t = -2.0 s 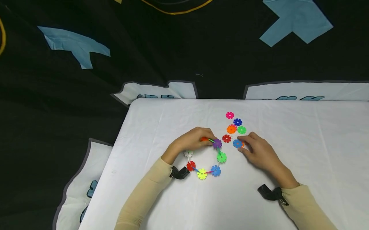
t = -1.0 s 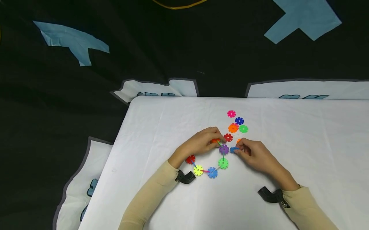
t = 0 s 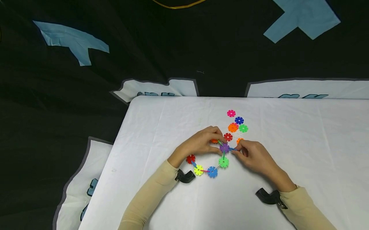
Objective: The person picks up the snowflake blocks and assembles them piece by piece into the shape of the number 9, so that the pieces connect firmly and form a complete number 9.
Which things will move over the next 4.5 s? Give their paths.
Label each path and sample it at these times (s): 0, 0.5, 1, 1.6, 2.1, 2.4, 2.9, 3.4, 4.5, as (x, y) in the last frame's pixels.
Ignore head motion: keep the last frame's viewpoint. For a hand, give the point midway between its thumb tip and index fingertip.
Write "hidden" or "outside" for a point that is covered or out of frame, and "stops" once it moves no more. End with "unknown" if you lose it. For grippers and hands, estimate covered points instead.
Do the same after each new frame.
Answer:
right hand: (230, 153) (230, 153) (230, 154) (236, 141) (239, 144) (236, 142) (234, 140) (230, 144) (231, 145)

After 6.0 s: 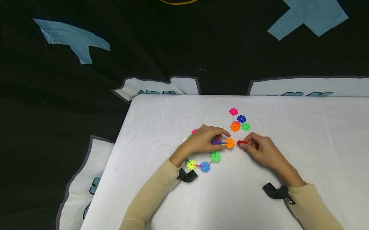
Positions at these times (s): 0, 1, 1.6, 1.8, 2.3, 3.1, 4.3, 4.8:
red snowflake block: (242, 142) (240, 146) (239, 145) (239, 147) (236, 144) (233, 140) (231, 142) (230, 141)
white snowflake block: (242, 135) (242, 135) (242, 135) (242, 135) (242, 135) (245, 137) (240, 142) (238, 142)
right hand: (238, 145) (235, 148) (234, 149) (234, 150) (240, 140) (239, 137) (234, 142) (233, 140)

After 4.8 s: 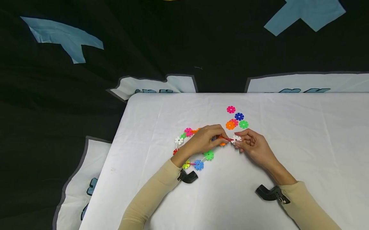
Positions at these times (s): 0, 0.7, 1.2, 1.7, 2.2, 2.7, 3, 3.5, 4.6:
multicolored ring of snowflake blocks: (194, 148) (188, 148) (188, 148) (187, 148) (187, 148) (187, 149) (185, 147) stops
orange snowflake block: (223, 143) (215, 137) (216, 137) (215, 137) (215, 137) (215, 138) (213, 137) (209, 134) (209, 135)
red snowflake block: (228, 139) (221, 137) (221, 137) (220, 137) (221, 137) (221, 138) (218, 137) (215, 135) (215, 134)
white snowflake block: (236, 140) (228, 137) (228, 137) (227, 137) (227, 137) (228, 139) (225, 138) (222, 135) (222, 135)
green snowflake block: hidden (244, 125) (238, 140) (235, 141) (234, 142) (234, 142) (232, 141) (229, 139) (229, 135)
orange snowflake block: (230, 125) (230, 125) (230, 125) (230, 125) (230, 125) (230, 125) (230, 125) (231, 125) (242, 135)
left hand: (221, 141) (219, 137) (222, 138) (222, 138) (222, 138) (223, 140) (220, 138) stops
right hand: (230, 139) (240, 125) (237, 140) (233, 144) (231, 147) (232, 148) (229, 143) (227, 125) (239, 134)

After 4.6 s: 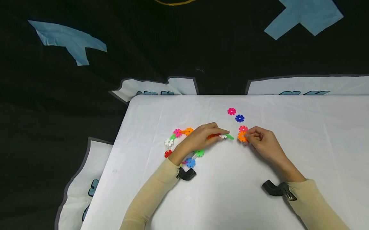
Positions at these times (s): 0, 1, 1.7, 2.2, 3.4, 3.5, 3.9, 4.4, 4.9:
orange snowflake block: (243, 137) (237, 143) (235, 146) (235, 146) (234, 148) stops
left hand: (220, 136) (221, 139) (223, 138) (223, 139) (222, 140) (222, 140) (223, 141) (225, 142) (223, 144)
right hand: (240, 135) (230, 143) (230, 145) (230, 145) (229, 147) (229, 147) (228, 145) (241, 130) (243, 136)

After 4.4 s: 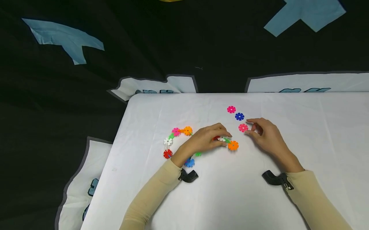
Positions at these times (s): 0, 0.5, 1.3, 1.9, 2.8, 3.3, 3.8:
coral pink snowflake block: (243, 128) (247, 133) (242, 148) (241, 146) (240, 149) (240, 147) (235, 147)
right hand: (241, 128) (243, 135) (238, 150) (235, 150) (235, 153) (235, 151) (231, 115)

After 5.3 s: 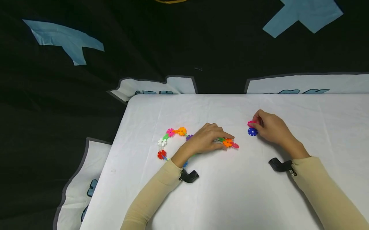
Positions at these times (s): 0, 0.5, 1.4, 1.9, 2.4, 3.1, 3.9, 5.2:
orange snowflake block: (228, 142) (227, 142) (228, 143) (225, 142) (223, 142) (223, 144) (222, 142) (220, 140)
coral pink snowflake block: (235, 146) (235, 146) (235, 146) (233, 148) (230, 146) (230, 145) (228, 144) (226, 142)
hot pink snowflake block: (252, 124) (245, 147) (241, 149) (238, 152) (235, 151) (235, 149) (233, 147) (232, 146)
dark blue snowflake block: (253, 132) (253, 132) (253, 132) (253, 132) (252, 131) (249, 142) (243, 151) (242, 150)
right hand: (248, 124) (243, 145) (236, 149) (234, 151) (247, 134) (245, 145) (239, 155) (238, 156)

